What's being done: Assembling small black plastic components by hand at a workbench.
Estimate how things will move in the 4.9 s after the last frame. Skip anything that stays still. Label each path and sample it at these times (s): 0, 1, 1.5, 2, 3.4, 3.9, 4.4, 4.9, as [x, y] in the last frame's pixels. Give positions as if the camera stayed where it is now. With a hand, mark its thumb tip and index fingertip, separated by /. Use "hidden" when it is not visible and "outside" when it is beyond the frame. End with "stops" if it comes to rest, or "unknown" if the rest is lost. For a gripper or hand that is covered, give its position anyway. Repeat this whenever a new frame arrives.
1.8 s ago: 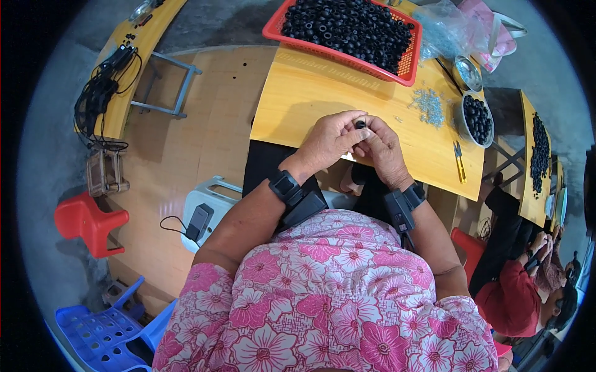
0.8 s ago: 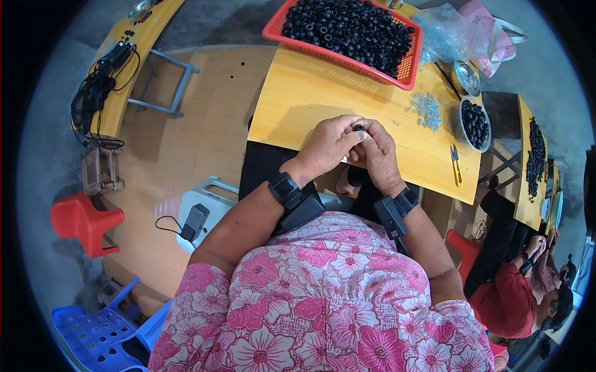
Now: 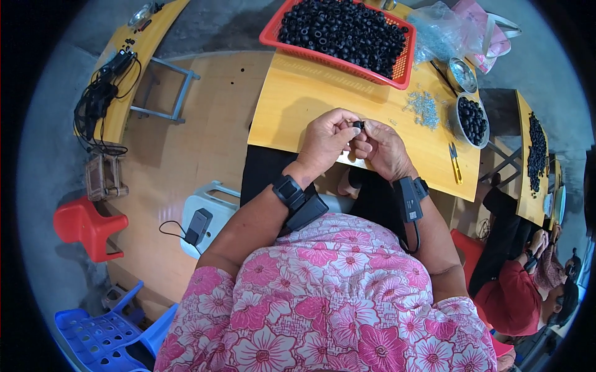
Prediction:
black plastic component assembly: [359, 126] [355, 127] [355, 123] [361, 121] [470, 117] hidden hidden hidden
right hand: [370, 121]/[361, 131] [360, 127]/[349, 127] [362, 123]/[350, 126] [374, 117]/[357, 128] [468, 120]/[472, 116] [384, 62]/[376, 57] [379, 64]/[371, 61] [384, 64]/[377, 59]

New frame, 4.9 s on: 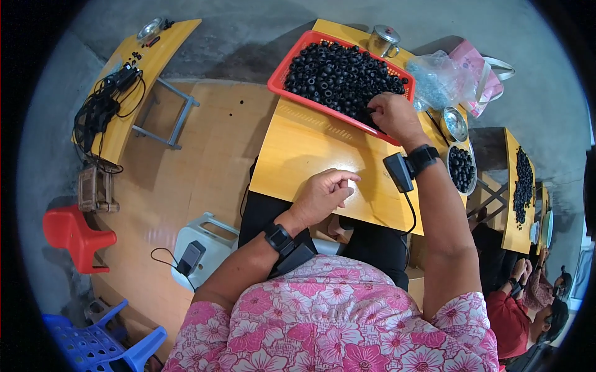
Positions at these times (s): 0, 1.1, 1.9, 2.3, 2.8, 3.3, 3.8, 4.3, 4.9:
left hand: [350, 189]/[356, 181] [343, 174]/[345, 181] [335, 175]/[341, 174] [337, 176]/[341, 173] [341, 176]/[345, 174] [346, 181]/[349, 179] [347, 185]/[350, 182] [347, 180]/[350, 180] [336, 175]/[342, 175]
right hand: [380, 114]/[373, 108] [351, 184]/[350, 171] [375, 181]/[376, 176] [388, 175]/[387, 173] [386, 177]/[385, 175] [359, 181]/[359, 174] [360, 185]/[356, 169] [357, 176]/[353, 170] [395, 123]/[391, 116]

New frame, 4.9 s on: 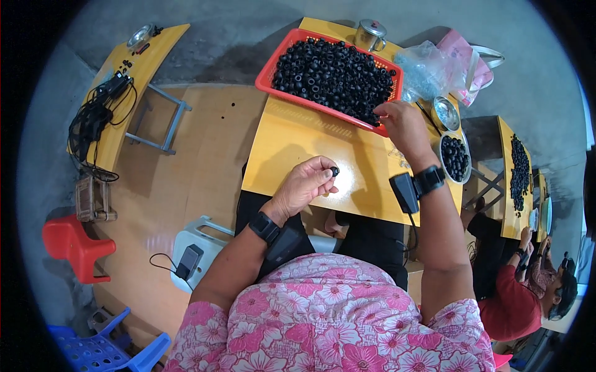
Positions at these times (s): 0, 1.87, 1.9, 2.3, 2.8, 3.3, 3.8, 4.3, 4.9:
right hand: [386, 116]/[381, 109] [345, 173]/[346, 165] [346, 173]/[347, 165] [348, 171]/[347, 160] [354, 172]/[349, 161] [353, 173]/[351, 163] [350, 176]/[350, 168] stops

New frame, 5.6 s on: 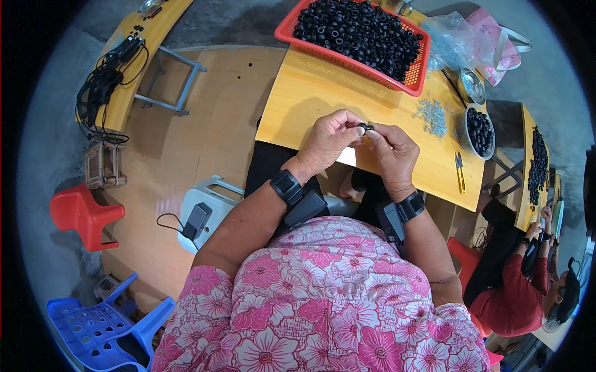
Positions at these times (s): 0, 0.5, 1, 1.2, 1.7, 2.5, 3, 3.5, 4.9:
left hand: [360, 130]/[363, 128] [360, 128]/[361, 126] [359, 129]/[363, 128] [358, 127]/[361, 126] [357, 126]/[361, 123] [362, 131]/[368, 125] [363, 130]/[368, 126] [363, 133]/[367, 129] [367, 142]/[370, 124]
right hand: [371, 134]/[372, 128] [374, 133]/[372, 127] [374, 131]/[370, 126] [373, 132]/[371, 124] [372, 128]/[368, 123] [379, 127]/[366, 132] [380, 125]/[368, 134] [379, 127]/[368, 138] [368, 138]/[365, 133]

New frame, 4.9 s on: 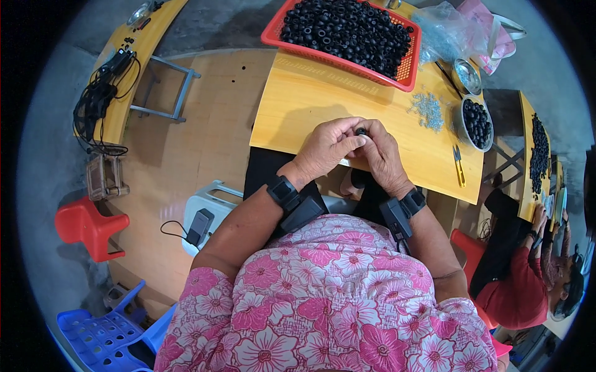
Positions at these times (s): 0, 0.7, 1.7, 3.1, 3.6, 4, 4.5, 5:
black plastic cap: hidden hidden hidden hidden [391, 68] [365, 115] [351, 118] [353, 119]
left hand: [363, 141]/[365, 123] [352, 139]/[361, 123] [359, 142]/[369, 130] [362, 139]/[369, 128] [359, 137]/[367, 125] [356, 122]/[360, 117] [349, 121]/[352, 119] [350, 121]/[353, 119]
right hand: [363, 138]/[361, 132] [459, 117]/[464, 117] [390, 72]/[383, 67] [389, 75]/[385, 67] [391, 77]/[390, 66] [367, 123]/[368, 110] [361, 133]/[364, 124] [406, 126]/[412, 116]

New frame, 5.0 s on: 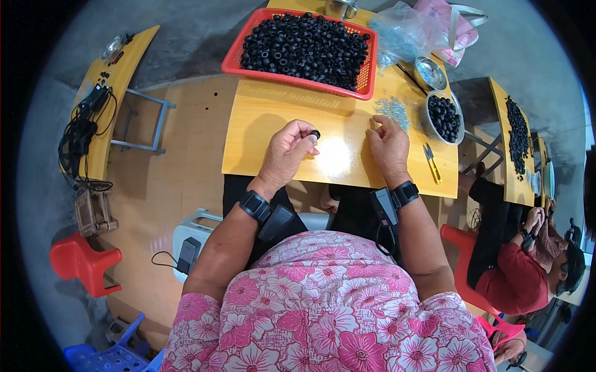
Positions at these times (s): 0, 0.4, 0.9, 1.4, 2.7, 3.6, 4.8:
left hand: [312, 137]/[315, 135] [313, 137]/[316, 135] [314, 136]/[317, 135] [314, 138]/[317, 135] [323, 145]/[324, 140] stops
right hand: [372, 133]/[376, 121] [374, 133]/[378, 121] [376, 128]/[374, 122] [371, 129]/[372, 128] [331, 138]/[330, 133] [359, 97]/[356, 96] [362, 86]/[354, 87]

